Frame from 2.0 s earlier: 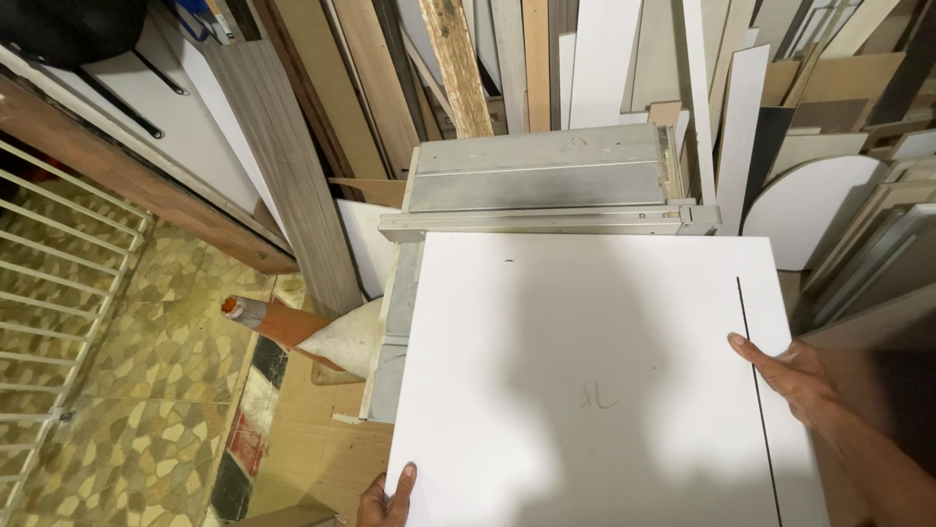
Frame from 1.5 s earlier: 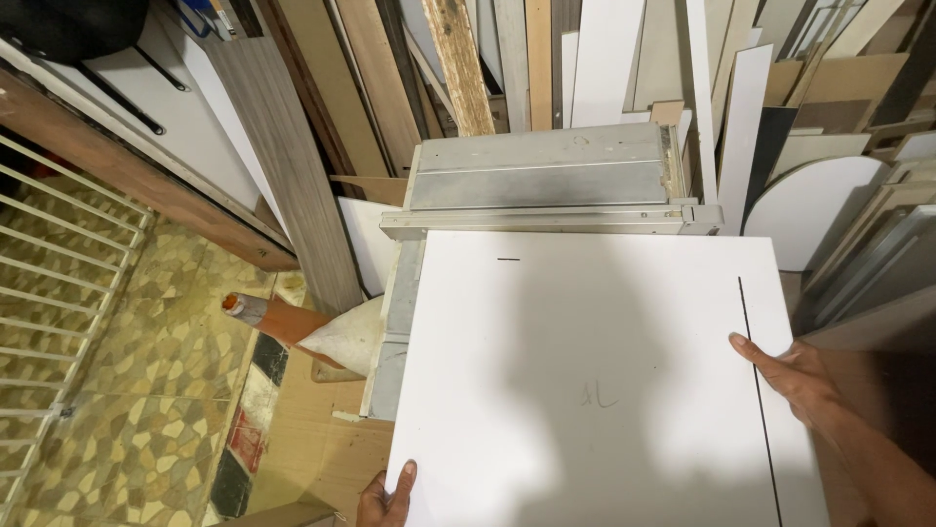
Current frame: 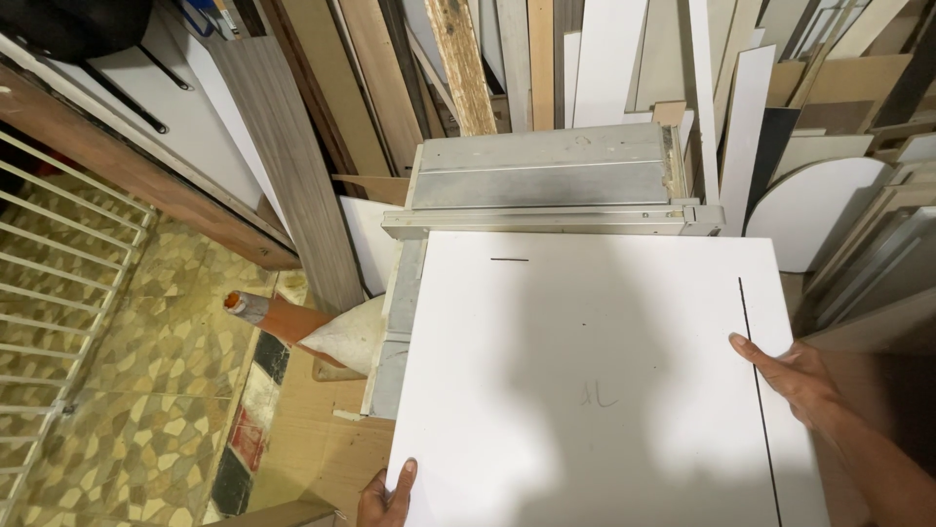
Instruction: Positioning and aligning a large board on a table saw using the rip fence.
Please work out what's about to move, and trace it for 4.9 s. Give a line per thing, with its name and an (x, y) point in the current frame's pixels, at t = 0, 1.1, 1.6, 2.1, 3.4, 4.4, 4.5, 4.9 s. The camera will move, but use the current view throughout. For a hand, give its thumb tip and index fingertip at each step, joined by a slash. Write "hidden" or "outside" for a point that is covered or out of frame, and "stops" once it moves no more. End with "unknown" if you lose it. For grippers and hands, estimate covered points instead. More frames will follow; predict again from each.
right hand: (731, 337)/(775, 371) (732, 337)/(779, 375) (730, 339)/(788, 365) (731, 340)/(782, 367) (729, 340)/(782, 372) (730, 340)/(782, 367) (729, 341)/(752, 362) (730, 341)/(777, 367)

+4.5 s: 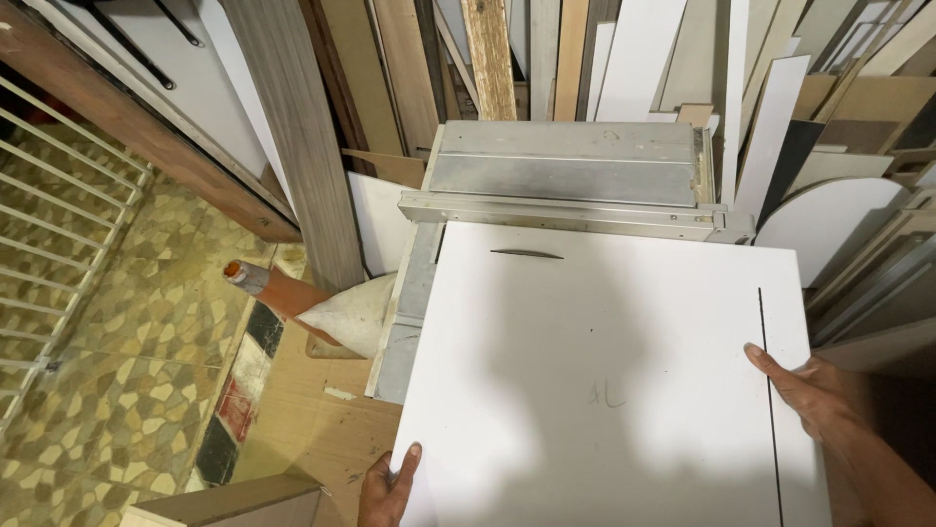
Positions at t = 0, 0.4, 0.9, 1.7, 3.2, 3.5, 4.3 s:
left hand: (417, 446)/(416, 472) (414, 443)/(419, 466) (415, 418)/(399, 450) (416, 407)/(419, 429) (418, 408)/(422, 421) (420, 408)/(426, 418) (423, 409)/(430, 417)
right hand: (745, 350)/(765, 373) (746, 351)/(791, 380) (745, 350)/(765, 372) (747, 350)/(785, 389) (753, 352)/(782, 380) (754, 352)/(791, 381) (756, 352)/(808, 385)

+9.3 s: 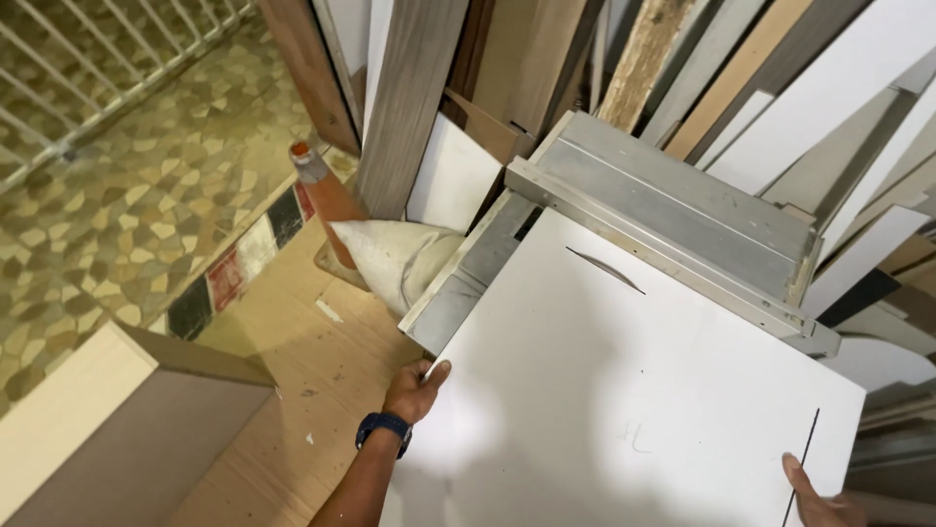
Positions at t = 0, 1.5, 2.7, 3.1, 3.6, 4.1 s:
large white board: (636, 425) (614, 413) (595, 406) (591, 402) (589, 399) (586, 396)
left hand: (449, 362)/(432, 385) (421, 346)/(401, 356) (402, 338)/(386, 352) (398, 336)/(381, 349) (393, 333)/(379, 347) (386, 330)/(373, 343)
right hand: (778, 462)/(789, 493) (752, 438)/(777, 482) (745, 426)/(754, 464) (744, 423)/(751, 460) (750, 418)/(768, 456) (755, 417)/(796, 445)

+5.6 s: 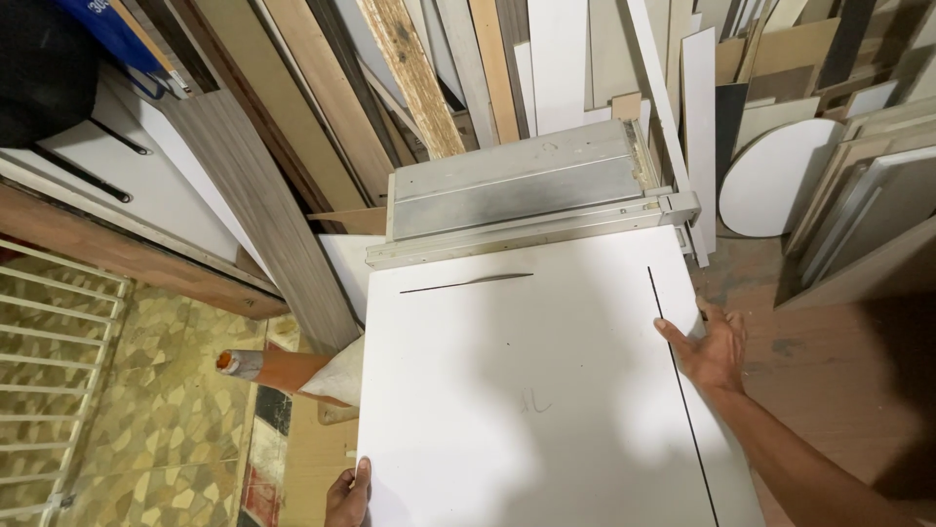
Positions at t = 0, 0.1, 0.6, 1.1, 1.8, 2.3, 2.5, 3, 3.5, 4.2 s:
large white board: (540, 392) (538, 392) (533, 393) (525, 392) (518, 394) (515, 396) (513, 395) (508, 395) (504, 394) (497, 395)
left hand: (366, 459)/(370, 475) (365, 460)/(370, 475) (361, 460)/(363, 480) (355, 460)/(361, 478) (348, 459)/(357, 479) (344, 458)/(352, 477) (343, 459)/(351, 480) (340, 458)/(348, 476) (336, 457)/(343, 480) (331, 457)/(340, 478)
right hand: (658, 323)/(701, 299) (656, 324)/(699, 300) (649, 324)/(693, 302) (643, 324)/(684, 303) (636, 324)/(677, 303) (630, 325)/(672, 301) (628, 325)/(669, 300) (624, 325)/(663, 301) (619, 325)/(658, 302) (613, 327)/(651, 304)

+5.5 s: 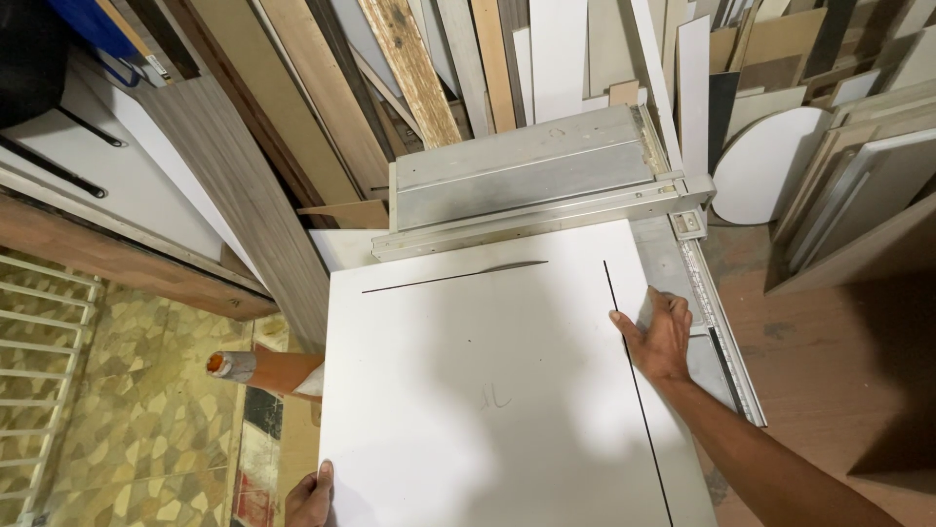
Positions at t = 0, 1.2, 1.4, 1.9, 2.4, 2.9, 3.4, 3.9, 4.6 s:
large white board: (499, 389) (489, 390) (487, 390) (484, 390) (480, 391) (477, 391) (474, 391) (471, 391) (466, 391)
left hand: (329, 462)/(338, 487) (320, 461)/(330, 490) (319, 462)/(329, 483) (315, 464)/(326, 489) (311, 463)/(315, 500) (307, 463)/(317, 493) (305, 463)/(315, 496) (304, 464)/(311, 497) (300, 464)/(307, 499)
right hand: (614, 316)/(653, 291) (604, 318)/(642, 293) (602, 318)/(639, 294) (598, 319)/(636, 295) (593, 318)/(631, 294) (590, 319)/(627, 296) (589, 320)/(625, 295) (585, 319)/(620, 298) (581, 320)/(618, 298)

